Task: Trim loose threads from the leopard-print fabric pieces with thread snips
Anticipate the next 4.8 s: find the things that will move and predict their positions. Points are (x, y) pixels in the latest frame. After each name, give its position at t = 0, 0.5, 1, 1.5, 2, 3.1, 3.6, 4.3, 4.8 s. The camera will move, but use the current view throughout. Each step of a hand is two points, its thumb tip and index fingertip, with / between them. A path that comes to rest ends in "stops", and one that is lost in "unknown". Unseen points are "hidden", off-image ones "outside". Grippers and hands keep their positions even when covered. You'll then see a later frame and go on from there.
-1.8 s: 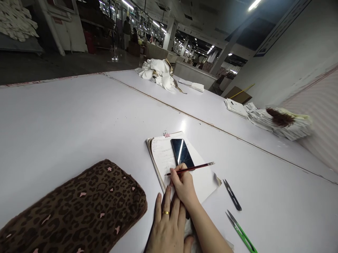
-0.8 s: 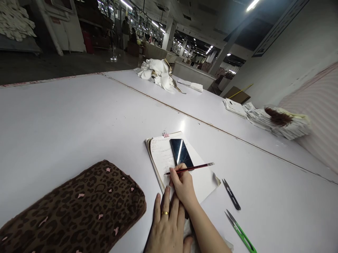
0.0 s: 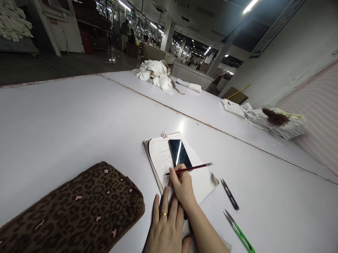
red pencil: (189, 169) (189, 169) (191, 169) (192, 171) (193, 170) (192, 169) (196, 173) (194, 171) (195, 169)
right hand: (171, 167)/(174, 174) (171, 168)/(174, 175) (173, 168)/(175, 175) (174, 167)/(176, 174) (174, 167)/(177, 174) (174, 169)/(176, 175) (179, 168)/(181, 175) stops

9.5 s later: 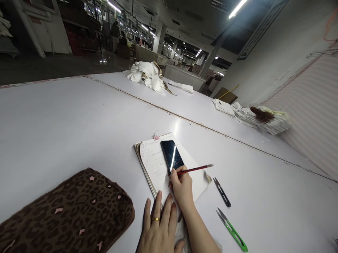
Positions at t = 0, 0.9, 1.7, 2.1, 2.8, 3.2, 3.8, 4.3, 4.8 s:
red pencil: (190, 170) (190, 169) (180, 190) (168, 181) (209, 177) (194, 173) (192, 174) (189, 173) (189, 172)
left hand: (173, 231)/(176, 204) (179, 231)/(176, 203) (179, 230)/(176, 204) (176, 230)/(175, 204) (175, 231)/(175, 204) (179, 232)/(175, 204) (172, 229)/(175, 204) (175, 230)/(175, 205) (183, 236)/(175, 205)
right hand: (173, 167)/(175, 175) (173, 169)/(176, 176) (180, 172)/(179, 161) (180, 171)/(176, 161) (182, 166)/(182, 170) (176, 168)/(178, 174) (177, 168)/(177, 172) (173, 170)/(175, 176) (173, 169)/(175, 176)

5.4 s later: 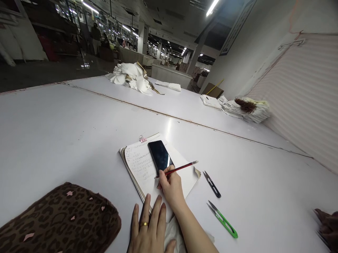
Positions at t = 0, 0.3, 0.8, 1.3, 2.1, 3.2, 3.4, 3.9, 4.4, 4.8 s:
red pencil: (176, 169) (177, 170) (179, 170) (185, 176) (180, 169) (180, 172) (182, 171) (179, 169) stops
right hand: (161, 171)/(164, 177) (162, 169)/(164, 176) (164, 168)/(166, 174) (168, 167)/(167, 169) (163, 170)/(165, 174) stops

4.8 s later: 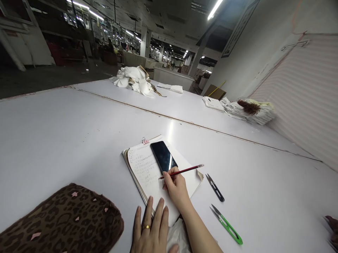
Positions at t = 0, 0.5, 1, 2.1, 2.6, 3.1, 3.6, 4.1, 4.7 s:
red pencil: (181, 171) (181, 171) (180, 170) (182, 170) (188, 174) (159, 194) (157, 191) stops
left hand: (174, 236)/(168, 208) (173, 235)/(168, 208) (172, 235)/(168, 208) (166, 235)/(168, 208) (167, 236)/(168, 208) (167, 236)/(166, 210) (167, 236)/(166, 209) outside/(164, 220) (170, 231)/(172, 227)
right hand: (165, 171)/(167, 177) (165, 171)/(167, 177) (165, 170)/(168, 177) (166, 171)/(168, 176) (170, 169)/(171, 174) (162, 178)/(154, 167) (182, 177)/(174, 170) (241, 199)/(237, 199) (222, 195)/(214, 186)

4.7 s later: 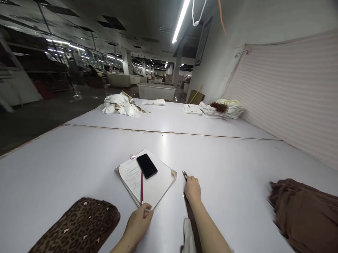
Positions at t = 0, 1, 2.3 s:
black thread snips: (186, 178) (145, 185) (145, 185)
green thread snips: (190, 200) (189, 199) outside
light grey cloth: (189, 239) (189, 239) outside
left hand: (150, 211)/(152, 210) outside outside
right hand: (189, 183)/(185, 179) (194, 199)/(189, 197) outside

